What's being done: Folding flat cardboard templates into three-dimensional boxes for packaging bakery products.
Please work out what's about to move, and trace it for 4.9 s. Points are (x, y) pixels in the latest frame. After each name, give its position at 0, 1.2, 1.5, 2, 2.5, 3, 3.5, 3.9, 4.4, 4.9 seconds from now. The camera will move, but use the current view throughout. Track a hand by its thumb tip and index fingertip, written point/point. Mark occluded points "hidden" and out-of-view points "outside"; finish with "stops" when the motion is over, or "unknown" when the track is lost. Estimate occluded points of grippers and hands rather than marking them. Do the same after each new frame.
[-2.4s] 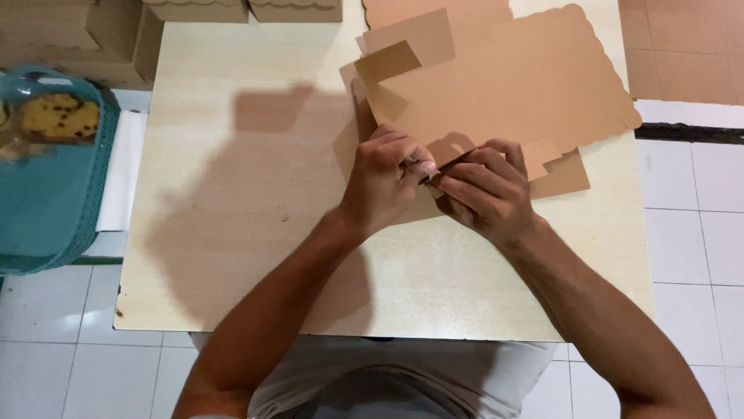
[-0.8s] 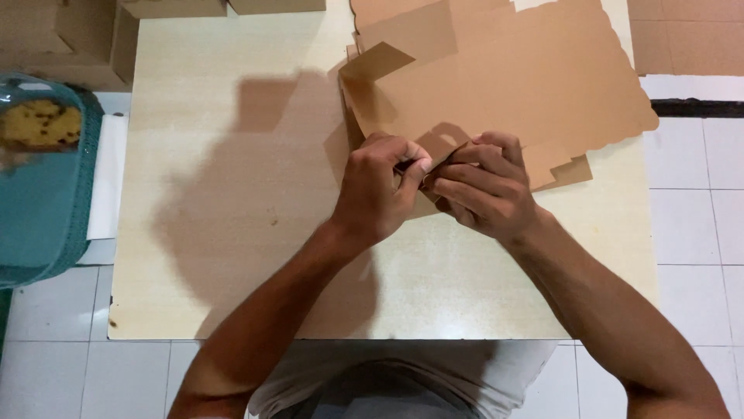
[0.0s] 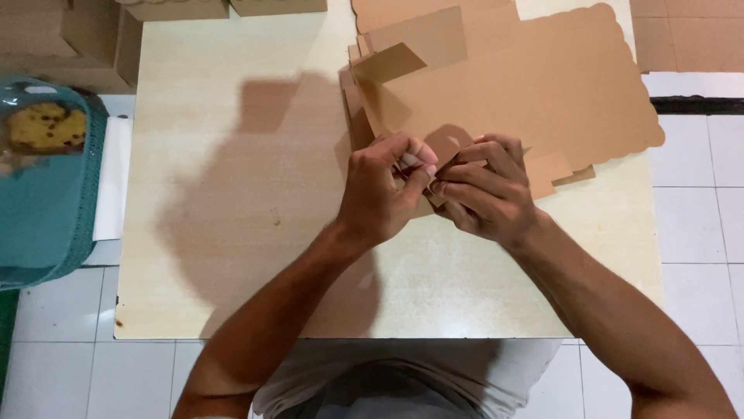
left hand: (432, 166)/(431, 165) (435, 173)/(436, 176) (433, 173)/(431, 179) (427, 172)/(431, 179) (436, 173)/(432, 180) (438, 176)/(432, 183) (439, 175)/(433, 183) (437, 177)/(431, 179) (440, 179)/(432, 185) (426, 175)/(420, 173)
right hand: (441, 185)/(441, 197) (441, 182)/(439, 195) (441, 185)/(439, 195) (440, 189)/(439, 201) (441, 185)/(439, 195) (444, 184)/(437, 194) (445, 184)/(440, 190) (438, 183)/(440, 193) (432, 187)/(441, 196) (425, 196)/(437, 207)

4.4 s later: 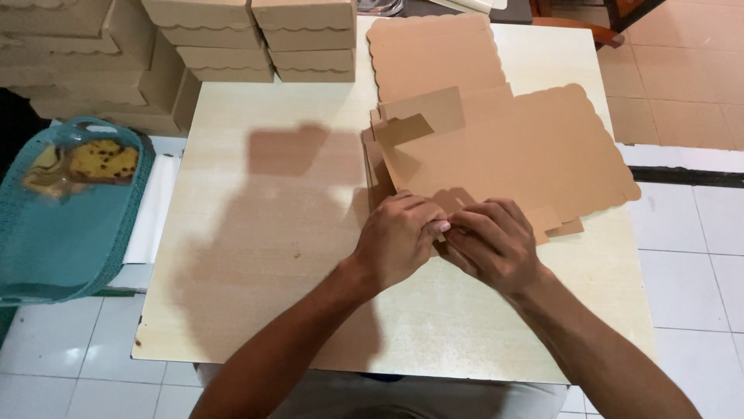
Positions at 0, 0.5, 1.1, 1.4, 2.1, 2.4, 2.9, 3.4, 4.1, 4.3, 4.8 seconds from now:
brown cardboard box template with scalloped lid: (493, 168) (488, 164) (508, 185) (511, 188) (497, 209) (487, 216) (484, 213) (469, 205) stops
left hand: (447, 224)/(439, 229) (434, 221)/(428, 218) (421, 225)/(431, 220) (428, 241)/(439, 236) (401, 264)/(411, 264) (404, 293)/(406, 279) (389, 284)/(391, 273) (386, 262)/(372, 257) (380, 275)/(382, 270) (380, 274)/(381, 269) (379, 262)/(384, 263)
right hand: (440, 229)/(448, 238) (434, 237)/(444, 247) (433, 261)/(440, 269) (439, 262)/(439, 273) (410, 289)/(412, 295) (403, 284)/(402, 298) (398, 280)/(398, 293) (399, 288)/(395, 306) (399, 281)/(402, 303) (398, 279)/(402, 300) (393, 276)/(396, 291)

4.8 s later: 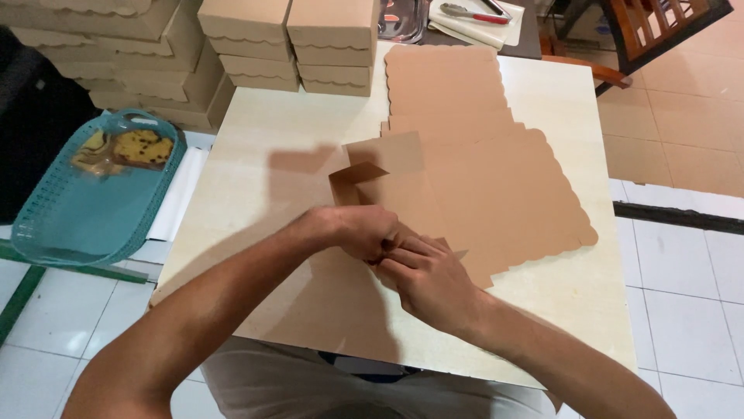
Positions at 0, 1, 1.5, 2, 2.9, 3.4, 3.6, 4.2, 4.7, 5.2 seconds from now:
brown cardboard box template with scalloped lid: (458, 206) (459, 204) (461, 203) (461, 207) (458, 204) (457, 201) (457, 201) (454, 199) (449, 192) (448, 193)
left hand: (376, 255)/(381, 258) (384, 268)/(376, 268) (386, 267)/(380, 268) (385, 264)/(380, 264) (379, 262)/(380, 261) (377, 262)/(379, 262) (377, 262)/(379, 259) (384, 262)/(380, 263) stops
right hand: (385, 263)/(387, 278) (401, 261)/(396, 268) (391, 262)/(395, 270) (396, 263)/(397, 269) (393, 259)/(394, 268) (385, 262)/(389, 269) (383, 264)/(386, 268) (381, 260)/(391, 267) (384, 259)/(394, 268) (388, 262)/(393, 261)

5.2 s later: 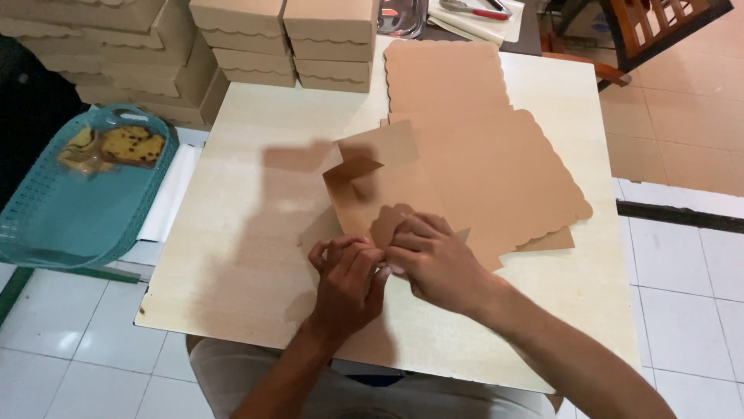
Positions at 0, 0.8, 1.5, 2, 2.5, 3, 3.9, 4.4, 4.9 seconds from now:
brown cardboard box template with scalloped lid: (451, 191) (444, 181) (439, 172) (423, 170) (453, 186) (450, 221) (523, 260) (390, 264) (344, 254)
left hand: (389, 266)/(385, 260) (407, 240)/(411, 233) (420, 265)/(417, 246) (331, 224)/(324, 208) (353, 240)/(335, 206) (364, 277)/(371, 228) (509, 331)/(506, 330) (401, 334)/(412, 339) (412, 287)/(408, 253)
right hand: (389, 262)/(394, 261) (473, 268)/(464, 238) (455, 229)/(458, 232) (460, 223)/(464, 228) (423, 257)/(412, 245) (522, 245)/(490, 245) (582, 374)/(574, 377) (508, 277)/(500, 287) (498, 269)/(473, 252)

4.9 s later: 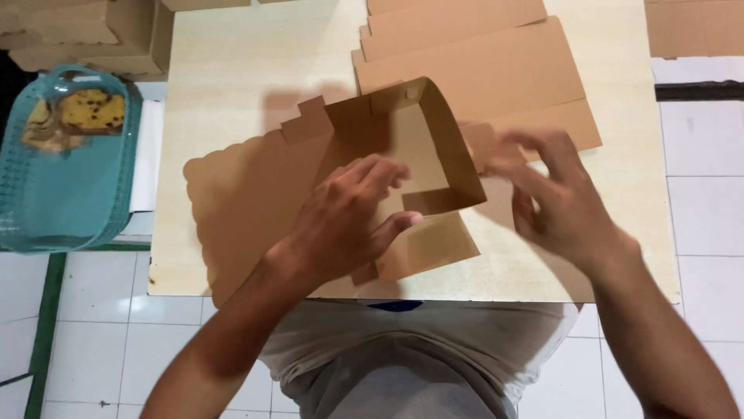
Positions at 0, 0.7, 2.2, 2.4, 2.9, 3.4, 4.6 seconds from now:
left hand: (416, 220)/(407, 183) (414, 193)/(410, 199) (429, 177)/(437, 184) (428, 179)/(437, 184) (427, 181)/(438, 187) (428, 181)/(440, 187) (430, 188)/(447, 189)
right hand: (512, 184)/(482, 170) (448, 222)/(445, 231) (450, 194)/(461, 222) (448, 198)/(460, 222) (447, 201)/(460, 223) (448, 202)/(461, 223) (453, 194)/(465, 220)

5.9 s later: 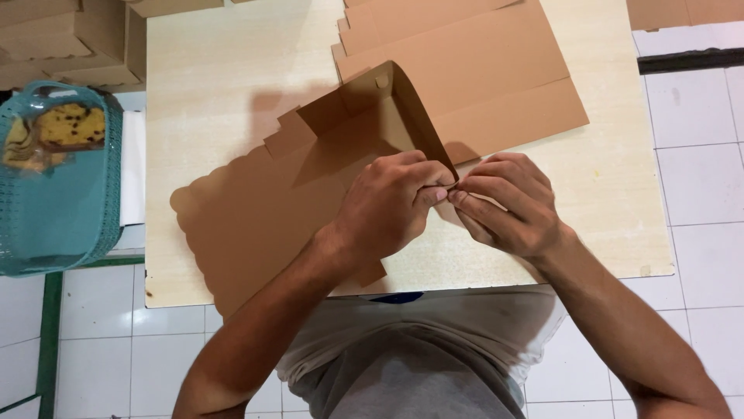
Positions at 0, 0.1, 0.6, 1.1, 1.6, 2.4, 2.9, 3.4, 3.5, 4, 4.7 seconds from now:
brown cardboard box template with scalloped lid: (319, 192) (317, 193) (309, 197) (303, 172) (295, 182) (297, 178) (289, 172) (284, 177) (283, 176) (294, 152) (302, 164)
left hand: (439, 187)/(448, 188) (439, 186)/(449, 188) (434, 192)/(440, 199) (417, 195)/(420, 203) (405, 193)/(410, 193) (413, 189)/(414, 189) (392, 197)/(388, 178) (179, 279)/(156, 285) (191, 277)/(156, 280) (236, 247)/(169, 226) (330, 239)/(282, 224)
right hand: (455, 185)/(456, 202) (455, 183)/(456, 202) (445, 189)/(456, 202) (442, 183)/(452, 205) (427, 188)/(436, 200) (448, 194)/(437, 200) (437, 188)/(430, 192) (397, 208)/(400, 200) (374, 213)/(374, 198) (396, 193)/(399, 185) (412, 189)/(399, 203)

